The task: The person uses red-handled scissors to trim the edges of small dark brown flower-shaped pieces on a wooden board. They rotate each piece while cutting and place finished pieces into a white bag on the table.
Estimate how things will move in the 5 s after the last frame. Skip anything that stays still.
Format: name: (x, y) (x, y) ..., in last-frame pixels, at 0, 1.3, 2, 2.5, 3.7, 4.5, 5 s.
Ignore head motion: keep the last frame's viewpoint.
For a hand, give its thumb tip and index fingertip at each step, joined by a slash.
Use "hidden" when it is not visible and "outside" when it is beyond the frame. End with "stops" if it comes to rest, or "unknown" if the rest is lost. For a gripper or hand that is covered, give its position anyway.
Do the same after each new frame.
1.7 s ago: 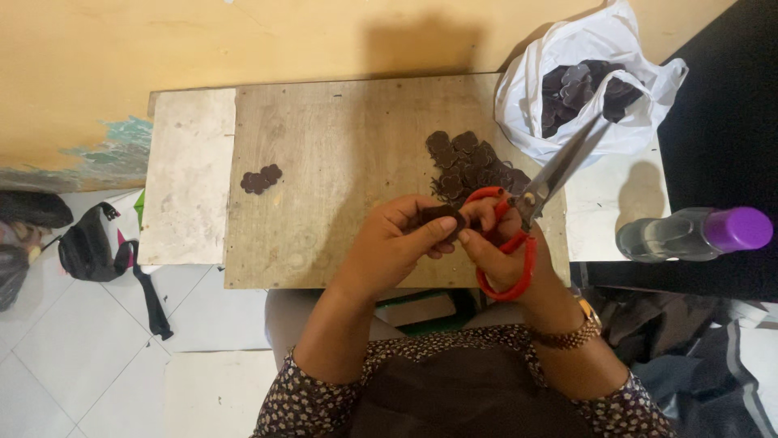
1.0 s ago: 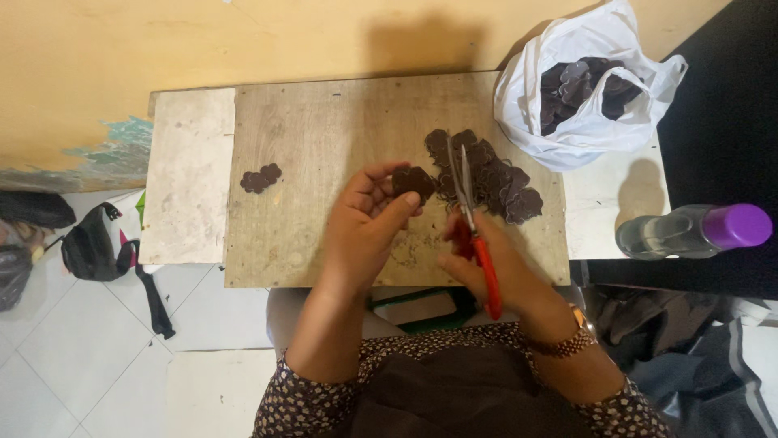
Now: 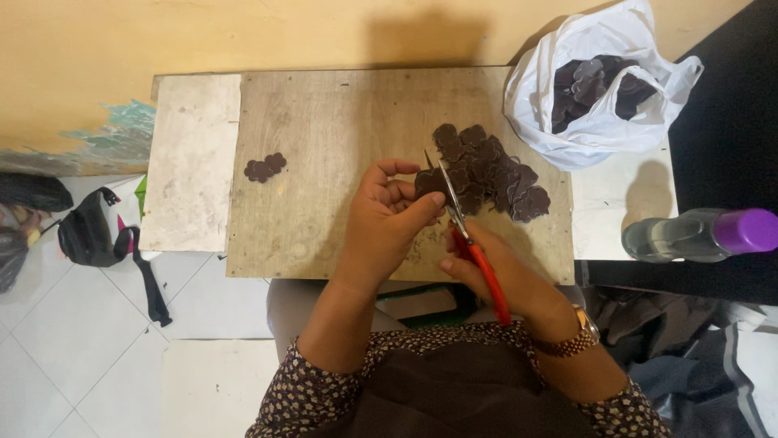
red-handled scissors: (463, 231) (460, 230) (530, 185) (525, 193) (453, 229) stops
dark brown flower-shaped piece: (430, 185) (424, 183) (443, 197) (443, 200) (418, 179) stops
left hand: (436, 196)/(417, 166) (428, 190)/(412, 170) (440, 204)/(441, 196) (443, 206)/(449, 201) (421, 184)/(421, 181) stops
right hand: (441, 265)/(449, 246) (452, 262)/(456, 258) (465, 213)/(488, 206) (464, 216)/(488, 213) (428, 257)/(429, 251) (440, 240)/(434, 248) (445, 237)/(439, 255)

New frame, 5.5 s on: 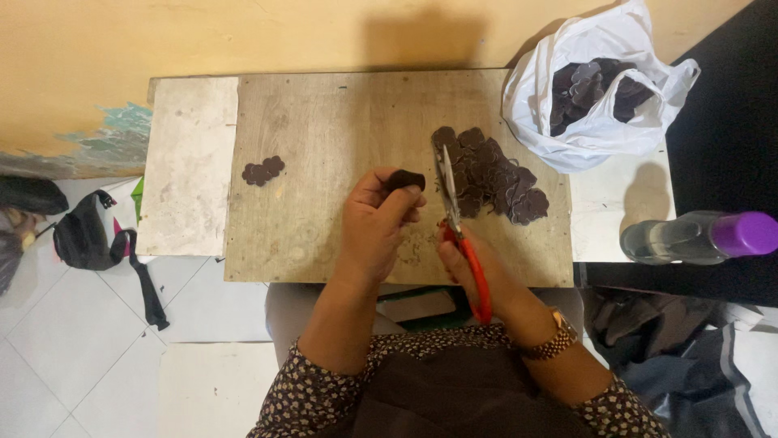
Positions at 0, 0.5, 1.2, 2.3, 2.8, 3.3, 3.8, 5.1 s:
dark brown flower-shaped piece: (406, 183) (416, 177) (421, 178) (420, 179) (419, 181) (417, 180) (421, 183) (424, 191)
left hand: (411, 188)/(411, 180) (422, 187)/(415, 174) (428, 188)/(421, 178) (425, 191)/(420, 177) (426, 192)/(421, 178) (424, 189)/(422, 179) (428, 190)/(426, 188) (429, 198)/(427, 193)
right hand: (441, 243)/(439, 252) (434, 256)/(431, 258) (437, 251)/(429, 253) (441, 249)/(440, 257) (443, 253)/(441, 256) (441, 252)/(440, 255) (447, 254)/(442, 259) (453, 265)/(452, 260)

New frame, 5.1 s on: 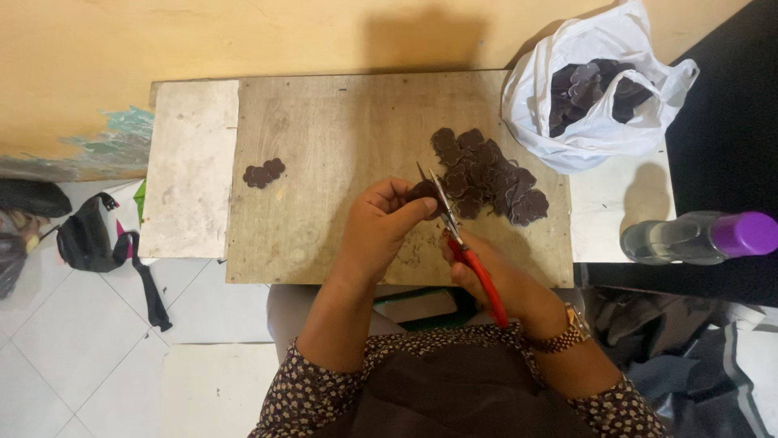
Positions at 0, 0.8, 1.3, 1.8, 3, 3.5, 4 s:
dark brown flower-shaped piece: (423, 196) (433, 200) (431, 200) (432, 198) (443, 210) (441, 210) (438, 214)
left hand: (428, 203)/(426, 197) (433, 205)/(434, 203) (432, 205)/(433, 201) (435, 204)/(434, 203) (446, 211)/(450, 206) (443, 211)/(444, 203) (437, 207)/(439, 205)
right hand: (452, 269)/(451, 264) (459, 278)/(446, 259) (462, 280)/(445, 258) (463, 275)/(454, 265) (472, 276)/(445, 263) (466, 272)/(452, 263) (466, 279)/(451, 264)

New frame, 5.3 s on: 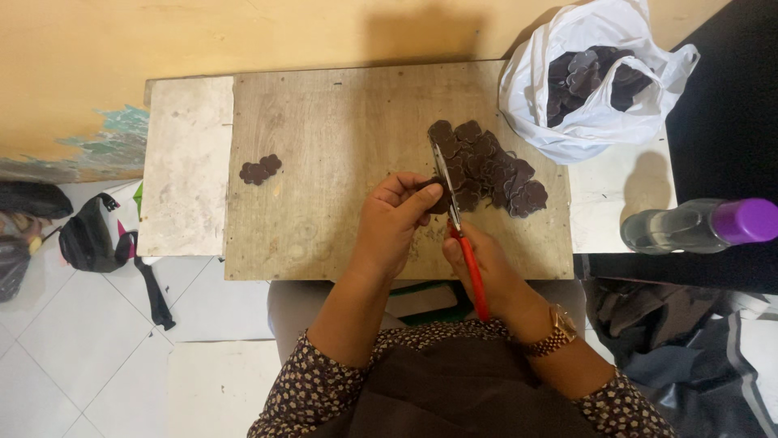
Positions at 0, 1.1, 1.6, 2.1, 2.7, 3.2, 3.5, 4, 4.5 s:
dark brown flower-shaped piece: (433, 193) (424, 192) (428, 193) (434, 192) (411, 185) (415, 185) (417, 185) stops

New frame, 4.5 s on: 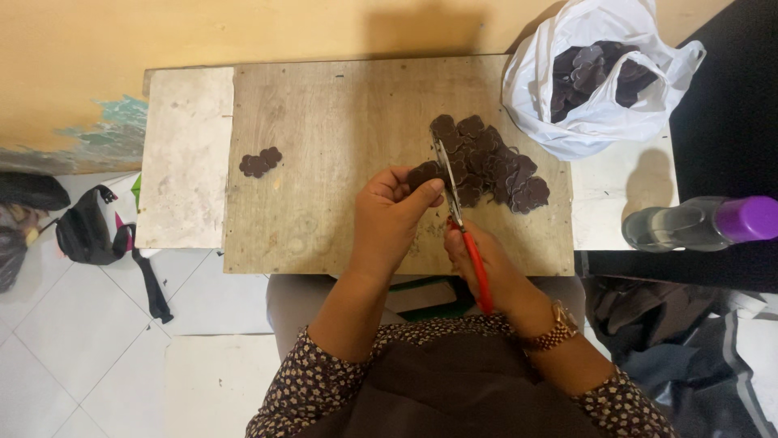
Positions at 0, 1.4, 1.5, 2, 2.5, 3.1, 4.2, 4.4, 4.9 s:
left hand: (435, 183)/(431, 176) (434, 187)/(427, 171) (434, 188)/(428, 172) (434, 188)/(428, 171) (430, 189)/(416, 166) (427, 188)/(408, 160) (427, 190)/(407, 162) stops
right hand: (453, 232)/(446, 250) (446, 255)/(441, 251) (445, 255)/(441, 251) (455, 254)/(443, 258) (452, 255)/(451, 260) stops

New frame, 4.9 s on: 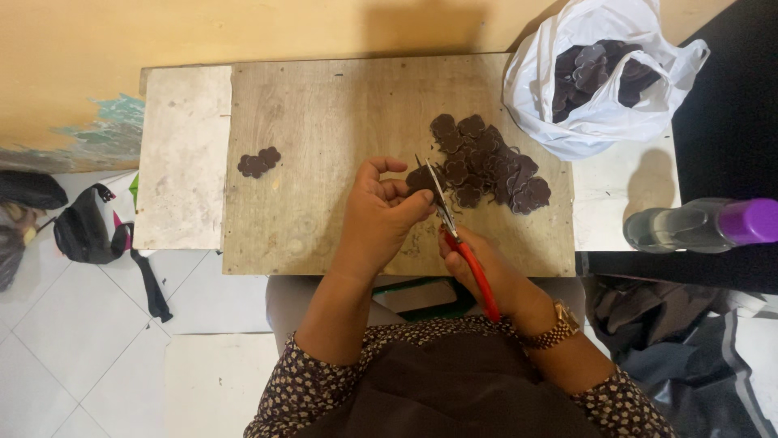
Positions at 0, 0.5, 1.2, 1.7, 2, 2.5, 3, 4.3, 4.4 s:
red-handled scissors: (447, 223) (448, 222) (450, 223) (451, 226) (451, 227) (453, 225) (463, 228) stops
dark brown flower-shaped piece: (423, 181) (426, 183) (428, 187) (426, 191) (424, 190) (425, 189) (441, 196) stops
left hand: (425, 191)/(405, 167) (428, 193)/(420, 185) (432, 195)/(428, 190) (428, 197)/(429, 196) (429, 198)/(428, 195) (428, 196)/(428, 195) (441, 201)/(442, 201) (444, 201)/(449, 196) (446, 200)/(450, 192)
right hand: (447, 257)/(449, 260) (449, 260)/(447, 260) (450, 263)/(441, 257) (455, 268)/(448, 261) (456, 267)/(449, 260) (456, 264)/(448, 258) (464, 269)/(443, 256) (468, 259)/(443, 242) (466, 256)/(442, 235)

